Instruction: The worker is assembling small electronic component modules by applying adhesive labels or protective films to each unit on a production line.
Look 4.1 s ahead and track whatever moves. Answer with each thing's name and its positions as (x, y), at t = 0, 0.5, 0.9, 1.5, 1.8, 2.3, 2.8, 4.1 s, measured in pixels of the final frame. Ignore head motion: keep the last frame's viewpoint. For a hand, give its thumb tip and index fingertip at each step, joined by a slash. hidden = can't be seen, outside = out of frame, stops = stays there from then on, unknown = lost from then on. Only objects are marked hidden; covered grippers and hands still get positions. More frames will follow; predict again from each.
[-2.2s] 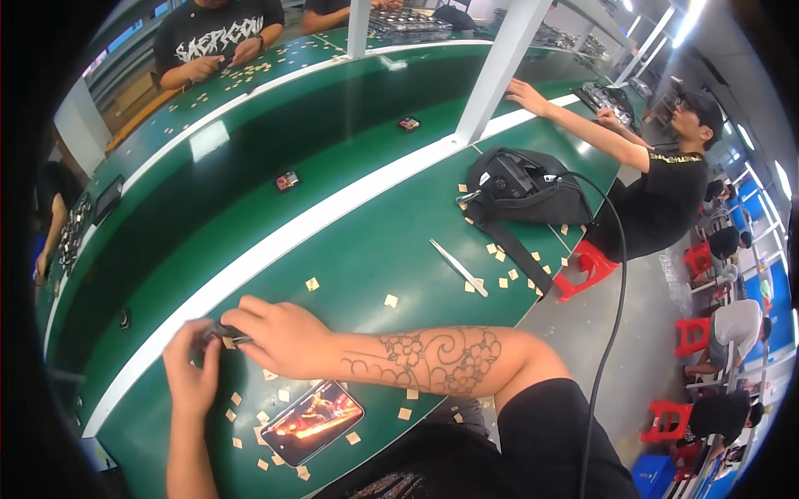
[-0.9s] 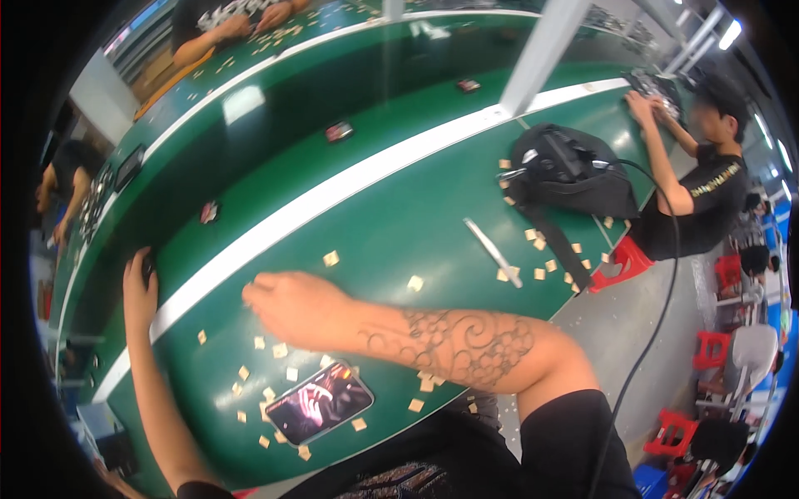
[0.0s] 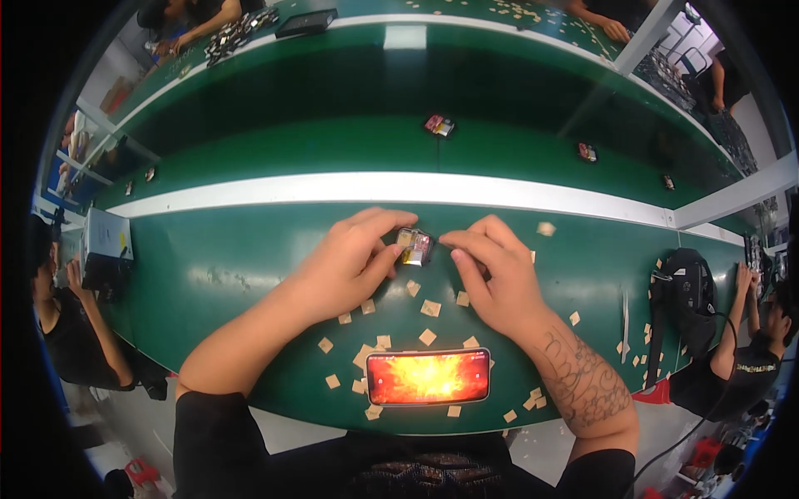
metal tweezers: (442, 243) (442, 250) (444, 256) (457, 258) (468, 264) (475, 263) (452, 276) (465, 271)
small black electronic module: (415, 246) (408, 258) (409, 264) (412, 271) (415, 276) (428, 274) (418, 284) (416, 281)
left hand: (398, 253)/(415, 221) (401, 276)/(423, 222) (414, 285)/(438, 227) (412, 293)/(434, 232) (409, 296)/(425, 254) (411, 296)/(426, 278) (409, 296)/(425, 277) (412, 295)/(425, 270)
right hand: (458, 255)/(447, 241) (457, 258)/(445, 243) (467, 284)/(456, 270) (449, 268)/(451, 259) (455, 269)/(450, 259) (463, 275)/(450, 258) (448, 280)/(438, 262) (444, 284)/(443, 266)

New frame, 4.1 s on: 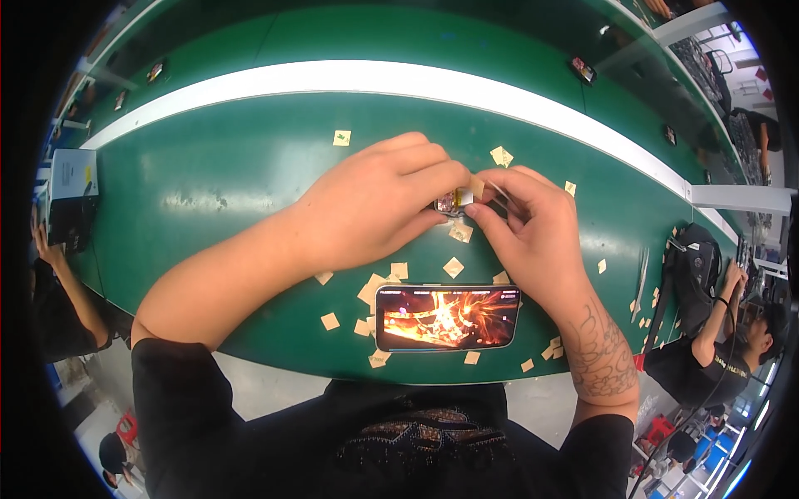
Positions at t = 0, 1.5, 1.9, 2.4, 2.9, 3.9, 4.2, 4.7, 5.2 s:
metal tweezers: (502, 196) (515, 173) (524, 171) (504, 163) (511, 189) (508, 186) (497, 188) (462, 190) (462, 185)
small black electronic module: (454, 200) (367, 39) (393, 39) stops
left hand: (435, 218)/(459, 189) (351, 69)/(351, 37) (359, 89)/(363, 23) (380, 109)/(393, 61) (377, 108)/(370, 57) (370, 114)/(385, 63) (399, 146)/(437, 83) (425, 191)/(435, 174) (420, 182)/(421, 172)
right hand: (474, 208)/(475, 186) (478, 183)/(486, 136) (490, 179)/(494, 141) (500, 167)/(495, 154) (485, 182)/(489, 180) (489, 177)/(490, 174) (484, 181)/(486, 178) (460, 199)/(453, 180) (471, 198)/(462, 178)

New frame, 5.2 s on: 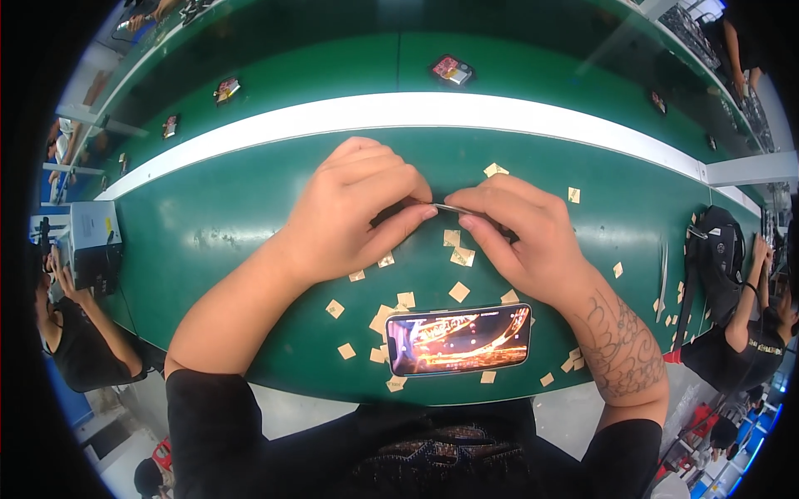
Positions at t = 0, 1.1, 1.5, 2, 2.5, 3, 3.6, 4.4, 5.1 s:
metal tweezers: (457, 210) (429, 256) (429, 258) (427, 255) (421, 251) (423, 247) (436, 235) (465, 213) (498, 180)
small black electronic module: (226, 90) (226, 90) (226, 90) (226, 90) (226, 90) (226, 90) (226, 90) (226, 90) (444, 143)
left hand: (417, 212)/(414, 204) (423, 256)/(415, 252) (422, 258)/(412, 252) (419, 255)/(411, 250) (416, 251)/(410, 247) (415, 244)/(408, 242) (420, 236)/(414, 233) (397, 192)/(414, 172) (428, 157)/(446, 95)
right hand: (468, 222)/(455, 204) (462, 300)/(454, 253) (467, 310)/(453, 256) (470, 314)/(448, 252) (492, 318)/(446, 246) (500, 326)/(440, 241) (473, 283)/(449, 226) (478, 231)/(456, 209) (503, 196)/(485, 166)

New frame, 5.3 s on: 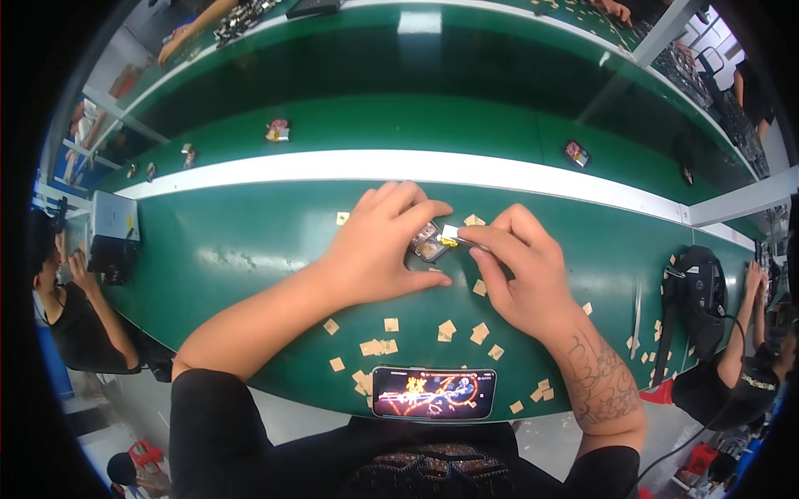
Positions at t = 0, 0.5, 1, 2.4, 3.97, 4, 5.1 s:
metal tweezers: (472, 243) (457, 260) (451, 264) (457, 267) (467, 260) stops
small black electronic module: (431, 242) (408, 243) (412, 249) (426, 252) (430, 264) stops
left hand: (431, 262)/(448, 210) (424, 275)/(432, 234) (420, 282)/(430, 241) (423, 281)/(438, 241) (422, 273)/(432, 256) (423, 273)/(432, 254) (428, 272)/(433, 242)
right hand: (476, 254)/(464, 232) (471, 270)/(461, 259) (472, 275)/(462, 261) (484, 284)/(468, 268) (464, 266)/(455, 247) (463, 266)/(454, 247) (460, 261)/(456, 249)

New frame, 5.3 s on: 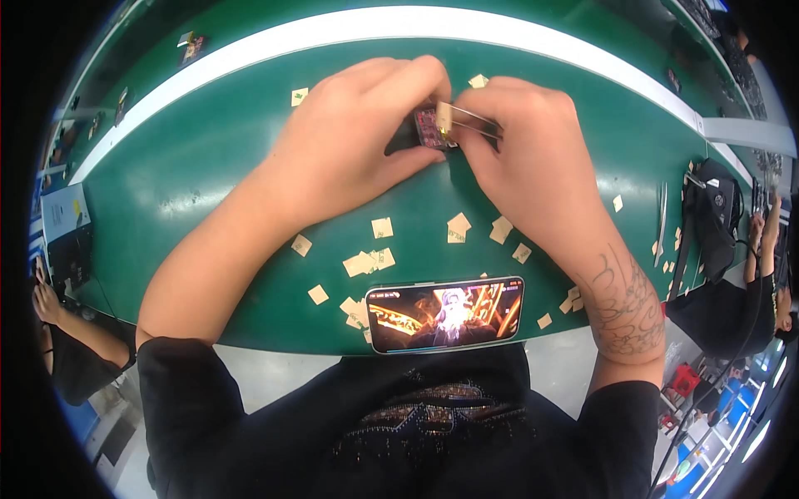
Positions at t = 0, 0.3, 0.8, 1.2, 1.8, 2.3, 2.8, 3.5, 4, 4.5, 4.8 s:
metal tweezers: (476, 121) (500, 113) (486, 104) (417, 110) (441, 104) (462, 99) (476, 92) (508, 93) (503, 96) (501, 99) (498, 105)
small black electronic module: (434, 127) (434, 120) (410, 99) outside outside outside stops
small black electronic module: outside outside outside outside outside (444, 73) (437, 79) (449, 93) (449, 99) (463, 113) (463, 120)
left hand: (424, 151)/(434, 105) (427, 149)/(438, 91) (421, 108)/(421, 92) outside (443, 3)/outside (409, 113)/(430, 59) (431, 122)/(439, 74) (422, 133)/(456, 105) (414, 132)/(445, 117) (430, 141)/(447, 122) (431, 145)/(440, 126)
right hand: (464, 125)/(461, 118) (459, 120)/(465, 93) (450, 109)/(457, 78) (430, 116)/(427, 101) (459, 98)/(458, 89) (477, 111)/(466, 91) (493, 109)/(492, 102) (471, 101)/(473, 82) (470, 106)/(467, 81) (464, 107)/(455, 86) (465, 120)/(455, 100)

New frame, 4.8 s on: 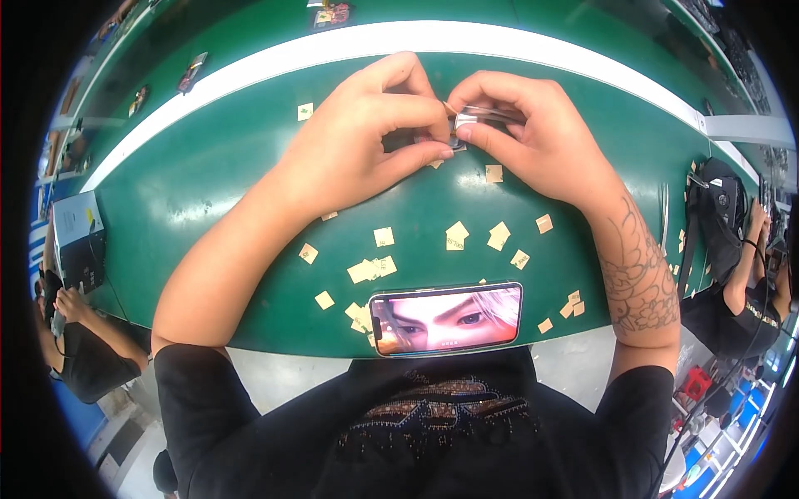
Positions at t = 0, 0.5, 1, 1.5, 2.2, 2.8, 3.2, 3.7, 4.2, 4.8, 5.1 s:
metal tweezers: (494, 115) (494, 124) (507, 122) (487, 125) (485, 134) (490, 108) (482, 111) hidden hidden hidden (462, 105)
small black electronic module: (454, 132) (429, 137) (430, 122) (430, 133) (420, 136) (431, 114) (438, 92) (440, 16) outside stops
small black electronic module: (331, 16) (331, 16) (331, 16) (331, 16) (331, 16) (331, 16) (331, 16) (331, 16) (377, 52) (430, 102) (422, 99)
left hand: (431, 156)/(438, 137) (420, 152)/(427, 119) (416, 160)/(431, 135) (422, 154)/(432, 128) (424, 155)/(434, 121) (423, 146)/(434, 101) (408, 108)/(412, 81) outside (486, 25)/(512, 10) (418, 128)/(437, 71) (417, 131)/(439, 77)
right hand: (463, 130)/(453, 111) (462, 139)/(458, 118) (481, 137)/(468, 115) (461, 132)/(449, 109) (461, 136)/(451, 118) (458, 122)/(455, 91) (455, 123)/(457, 98) (486, 79)/(484, 78) (497, 67)/(494, 60) (468, 105)/(448, 93) (487, 121)/(469, 105)

